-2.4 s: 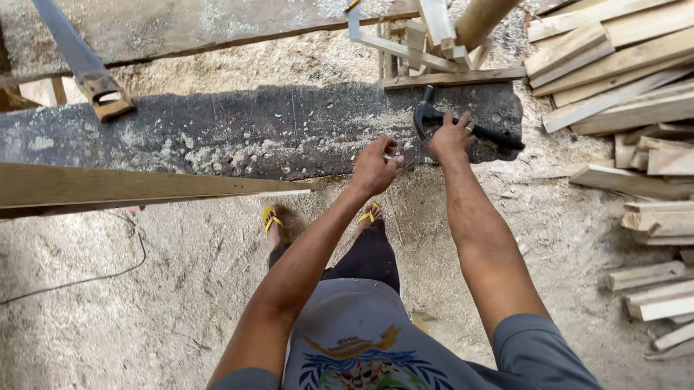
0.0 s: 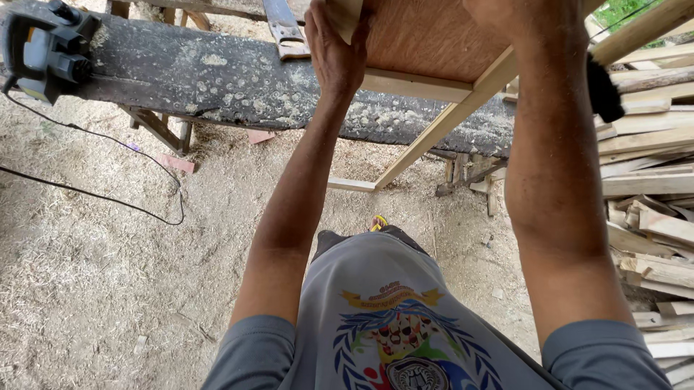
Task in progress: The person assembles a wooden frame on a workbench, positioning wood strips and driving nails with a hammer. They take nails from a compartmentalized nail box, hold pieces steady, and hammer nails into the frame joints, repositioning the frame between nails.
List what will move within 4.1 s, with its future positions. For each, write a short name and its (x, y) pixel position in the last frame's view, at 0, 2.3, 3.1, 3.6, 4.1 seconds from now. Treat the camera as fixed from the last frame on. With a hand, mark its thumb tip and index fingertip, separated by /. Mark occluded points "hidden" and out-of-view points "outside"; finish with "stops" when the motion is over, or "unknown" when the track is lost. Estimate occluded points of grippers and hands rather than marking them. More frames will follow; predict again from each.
black claw hammer: hidden hidden outside (635, 39) (662, 111)
long wooden frame with plywood panel: (418, 92) (394, 89) (382, 111) (437, 128) (419, 116)
left hand: (367, 16)/outside (347, 56)/(307, 24) (346, 134)/(320, 125) (360, 124)/(357, 113) (397, 96)/(411, 76)

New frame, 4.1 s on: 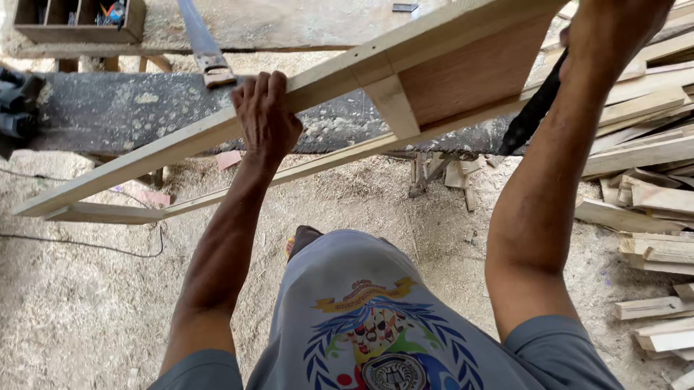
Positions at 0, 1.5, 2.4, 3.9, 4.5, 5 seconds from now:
black claw hammer: (553, 87) (270, 53) (136, 58) (80, 37) (61, 24) (44, 12)
long wooden frame with plywood panel: (314, 125) (270, 106) (182, 91) (190, 81) (174, 76) (162, 71)
corded electric planer: (16, 103) (16, 103) outside (89, 209) (172, 209) (169, 207)
left hand: (283, 110)/(284, 89) (243, 85)/(218, 48) (27, 112)/outside (84, 215)/(74, 219) (170, 203)/(160, 207) (95, 154)/(94, 159)
right hand: outside (267, 67)/(274, 50) (112, 73)/(119, 52) (77, 50)/(70, 34) unknown

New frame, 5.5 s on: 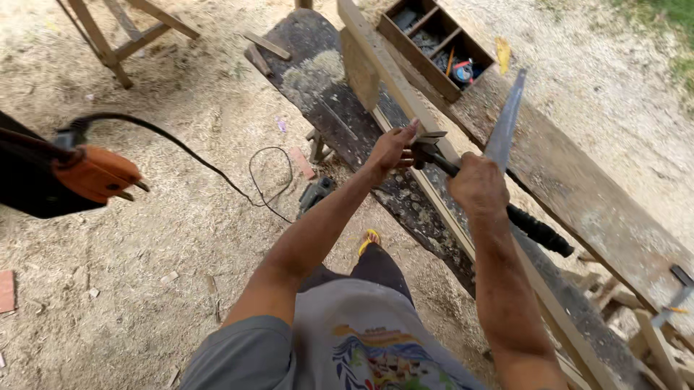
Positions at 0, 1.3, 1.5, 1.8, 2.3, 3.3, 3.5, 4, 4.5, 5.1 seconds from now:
black claw hammer: (477, 190) (419, 126) (413, 120) (419, 124) (362, 185) (155, 257) (81, 267) outside outside outside
long wooden frame with plywood panel: (450, 195) (406, 154) (407, 152) (407, 154) (393, 116) stops
left hand: (412, 124)/(412, 136) (358, 65)/(359, 79) (352, 56)/(352, 73) (319, 59)/(314, 77) (294, 168)/(304, 175) (110, 281)/(122, 280) (62, 288)/(77, 286) outside outside outside
right hand: (451, 180)/(460, 167) (387, 121)/(394, 118) (378, 120)/(389, 113) (374, 122)/(391, 89) (325, 198)/(332, 185) (132, 271)/(146, 255) (61, 286)/(71, 273) outside outside outside

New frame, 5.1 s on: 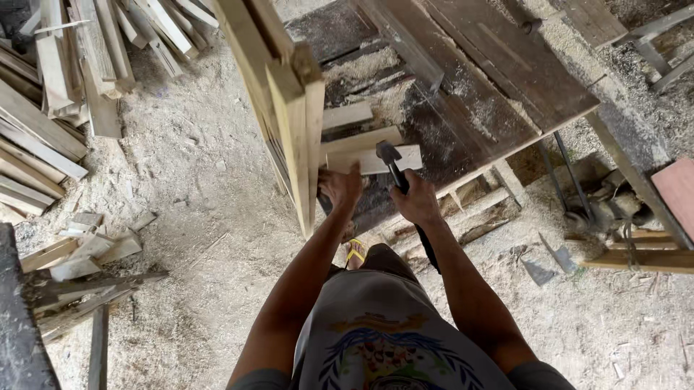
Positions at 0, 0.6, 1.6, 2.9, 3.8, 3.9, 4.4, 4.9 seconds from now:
black claw hammer: (407, 195) (398, 164) (417, 268) outside outside outside outside outside
short pale wood piece: (373, 160) (374, 157) (382, 288) outside outside outside outside outside
left hand: (358, 164)/(315, 168) (354, 160)/(338, 153) (401, 258)/(396, 230) outside outside outside outside outside
right hand: (392, 187)/(402, 184) (377, 163)/(391, 152) (397, 250)/(405, 247) outside outside outside outside outside

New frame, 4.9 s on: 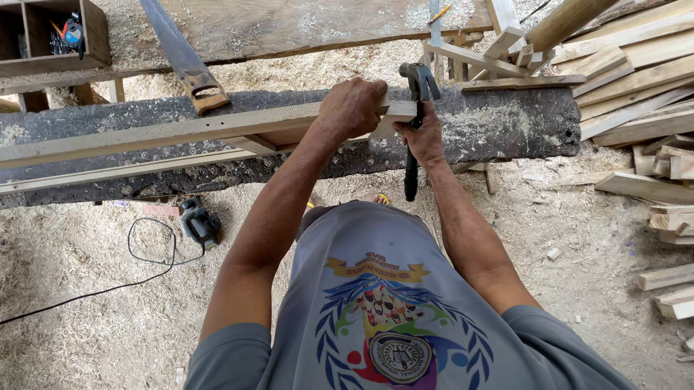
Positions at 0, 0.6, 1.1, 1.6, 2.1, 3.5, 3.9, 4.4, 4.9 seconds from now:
black claw hammer: (414, 128) (415, 126) (416, 125) (416, 130) (411, 143) (410, 168) (414, 166) (404, 161) (399, 166)
long wooden frame with plywood panel: (146, 149) (151, 149) (154, 145) (158, 145) (164, 144) (162, 146) (165, 150) (156, 149) (153, 153)
short pale wood piece: (393, 119) (392, 117) (392, 119) (394, 122) (393, 127) (384, 123) (382, 123) (370, 122) (369, 126)
left hand: (371, 109)/(373, 105) (382, 112)/(374, 109) (377, 108)/(377, 109) (384, 116)/(376, 109) (384, 117)/(373, 115) (377, 100)/(373, 107) (374, 99)/(369, 106) (356, 104)/(352, 103) (353, 93)/(355, 102)
right hand: (392, 121)/(404, 105) (388, 122)/(401, 102) (393, 124)/(403, 101) (391, 127)/(405, 107) (387, 132)/(415, 113) (401, 141)/(409, 131) (403, 138)/(406, 128) (390, 140)/(394, 129) (380, 149)/(392, 146)

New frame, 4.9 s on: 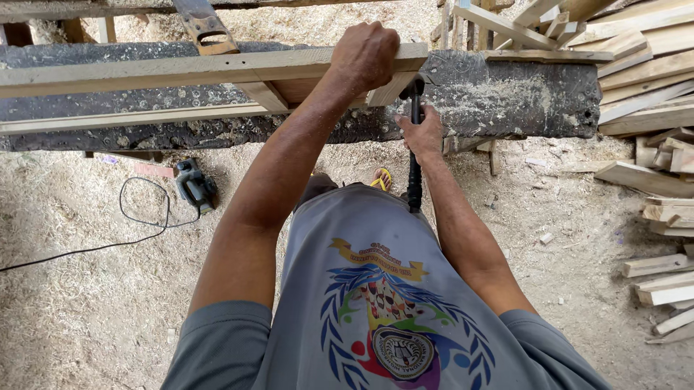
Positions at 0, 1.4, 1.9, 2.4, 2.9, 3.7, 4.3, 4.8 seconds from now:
black claw hammer: (416, 135) (426, 132) (430, 125) (443, 135) (430, 134) (435, 138) (442, 135) (428, 139)
short pale wood piece: (390, 89) (398, 85) (402, 82) (397, 86) (401, 82) (403, 83) stops
left hand: (377, 50)/(378, 61) (392, 51)/(395, 54) (391, 53)/(392, 58) (383, 56)/(386, 63) (392, 43)/(392, 54) (397, 47)/(400, 50) stops
right hand: (398, 116)/(410, 114) (410, 138)/(396, 126) (418, 132)/(400, 123) (444, 100)/(429, 113) (430, 95)/(417, 110) (408, 141)/(412, 134) (414, 132)/(418, 132) (426, 103)/(413, 118)

